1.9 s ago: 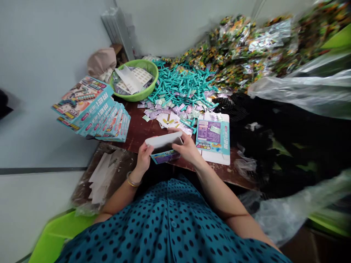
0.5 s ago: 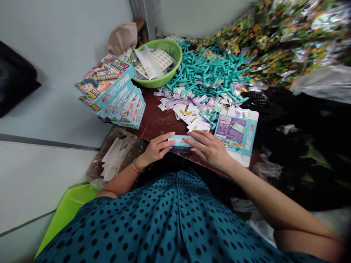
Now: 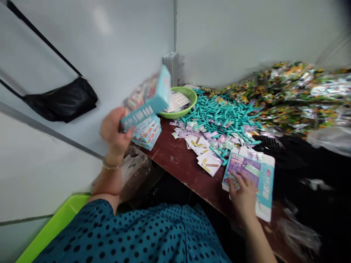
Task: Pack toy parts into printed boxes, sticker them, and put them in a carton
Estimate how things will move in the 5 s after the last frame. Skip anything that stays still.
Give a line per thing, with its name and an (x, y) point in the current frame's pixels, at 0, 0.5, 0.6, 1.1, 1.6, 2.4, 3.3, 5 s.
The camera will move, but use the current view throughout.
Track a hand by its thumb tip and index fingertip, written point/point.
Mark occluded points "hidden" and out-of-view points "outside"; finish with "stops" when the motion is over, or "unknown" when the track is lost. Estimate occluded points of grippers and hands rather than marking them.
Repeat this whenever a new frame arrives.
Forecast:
teal printed toy box: (146, 99) (132, 103) stops
teal printed toy box: (250, 179) (250, 179) (250, 179) (252, 171) (239, 173) (215, 176) (201, 172) (184, 181)
left hand: (138, 127)/(129, 113) (139, 120)/(135, 111) (148, 127)/(146, 119) (209, 174)/(213, 166) (205, 169)/(207, 167) (199, 155)/(198, 153) (196, 162)/(193, 160) (181, 157)/(184, 152)
right hand: (229, 179)/(229, 173) (224, 183)/(223, 177) (224, 183)/(223, 177) (240, 179)/(270, 184) unknown

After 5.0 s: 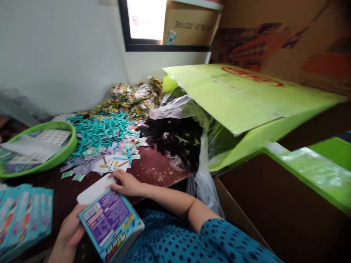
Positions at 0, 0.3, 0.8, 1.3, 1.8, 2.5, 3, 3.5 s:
teal printed toy box: (110, 221) (115, 222) (119, 223) (119, 222) (115, 228) (109, 196) (109, 204) (90, 207)
left hand: (94, 201)/(96, 191) (99, 200)/(102, 189) (106, 203)/(109, 192) (100, 207)/(109, 201) (94, 218)/(103, 217) (113, 213)/(107, 201) (135, 211)/(125, 195) (78, 224)/(87, 221)
right hand: (108, 188)/(107, 182) (104, 194)/(105, 196) (109, 194)/(109, 201) (113, 200)/(108, 203) (120, 212)/(113, 205) (124, 201)/(120, 189) (123, 193)/(122, 178) (125, 171)/(121, 169)

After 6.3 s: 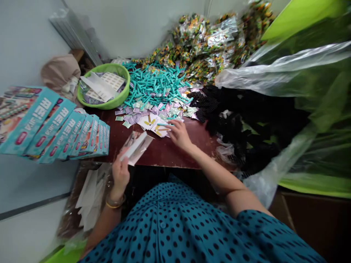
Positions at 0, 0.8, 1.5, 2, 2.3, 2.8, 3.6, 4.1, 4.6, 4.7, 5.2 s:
teal printed toy box: hidden (138, 136) (138, 134) (130, 146) (135, 151) (138, 147) (144, 137) (130, 135) (127, 145) (132, 145) (133, 143)
clear bag of colourful toy bricks: hidden hidden hidden hidden hidden hidden hidden (188, 123) (183, 137) (181, 136) (150, 150)
right hand: (167, 131)/(163, 128) (199, 82)/(197, 80) (204, 106)/(201, 104) (168, 157)/(165, 155) (174, 135)/(170, 134) (164, 109)/(162, 109) (201, 82)/(207, 76) (197, 126)/(195, 123) (180, 143)/(181, 133) (179, 143)/(183, 133) (166, 148)/(160, 141)

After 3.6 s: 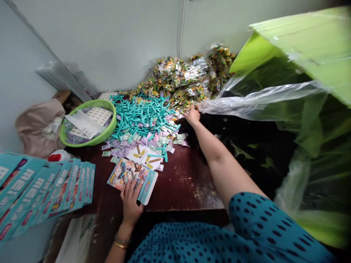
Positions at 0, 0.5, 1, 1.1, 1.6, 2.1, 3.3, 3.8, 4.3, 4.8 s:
teal printed toy box: (133, 180) (113, 187) (107, 206) (116, 199) (117, 196) (117, 196) (117, 196) (117, 196) (117, 196) (115, 192)
clear bag of colourful toy bricks: hidden (179, 158) (176, 173) (174, 171) (138, 202) (140, 188) (163, 193) (171, 199) (164, 189) (175, 185)
teal plastic tool: (165, 154) (165, 154) (165, 154) (165, 154) (165, 154) (149, 181) (159, 191) (163, 192) (156, 181) (171, 183)
black studded plastic baseplate: hidden hidden hidden hidden hidden hidden (195, 143) (164, 187) (165, 182) (179, 179)
left hand: (142, 197)/(142, 184) (99, 198)/(110, 191) (100, 223)/(108, 206) (129, 213)/(132, 201) (140, 196)/(142, 188) (141, 188)/(142, 183) (160, 187)/(160, 183) (158, 179)/(164, 177) (171, 192)/(164, 179) (115, 197)/(116, 188)
right hand: (185, 112)/(190, 106) (188, 162)/(186, 157) (174, 181)/(174, 168) (174, 181)/(176, 167) (157, 195)/(151, 185) (153, 186)/(148, 174) (196, 137)/(203, 130) (169, 187)/(164, 171) (168, 192)/(165, 181) (183, 187)/(179, 177)

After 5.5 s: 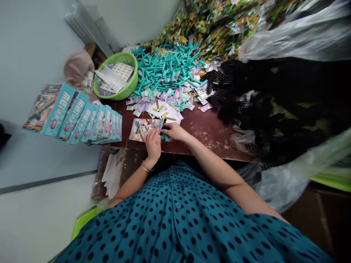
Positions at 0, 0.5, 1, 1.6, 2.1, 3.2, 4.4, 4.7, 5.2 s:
teal printed toy box: (146, 130) (152, 125) (172, 127) (169, 120) (166, 119) (148, 113) (157, 117) (160, 118) (157, 118)
teal plastic tool: (165, 137) (148, 134) hidden hidden hidden hidden hidden hidden hidden
left hand: (158, 134)/(158, 130) (141, 126)/(145, 125) (150, 118)/(159, 116) (164, 112)/(164, 108) (154, 112)/(161, 106) (138, 119)/(133, 117) (149, 125)/(143, 125) stops
right hand: (159, 133)/(159, 130) (160, 134)/(157, 125) (189, 119)/(178, 118) (174, 111)/(167, 110) (168, 114)/(161, 111) (171, 118)/(172, 120) (179, 119)/(180, 120) (181, 120)/(181, 114) (171, 136)/(171, 123)

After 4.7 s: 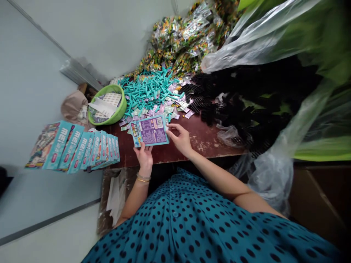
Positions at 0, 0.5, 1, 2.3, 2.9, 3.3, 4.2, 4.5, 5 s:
teal printed toy box: (150, 132) (147, 133) outside (20, 164) (13, 161) (60, 144) (28, 144) stops
left hand: (143, 140)/(139, 142) (142, 141)/(139, 143) outside (59, 188)/(53, 186) (35, 177)/(17, 174) (72, 176)/(70, 172) (98, 159)/(74, 149) (168, 169)/(170, 157) (161, 172)/(162, 161)
right hand: (167, 131)/(167, 125) (163, 147)/(160, 135) (177, 148)/(176, 144) (85, 163)/(82, 162) (71, 176)/(68, 160) (74, 135)/(78, 130) (183, 138)/(182, 134) (201, 118)/(207, 108) (155, 135)/(154, 126)

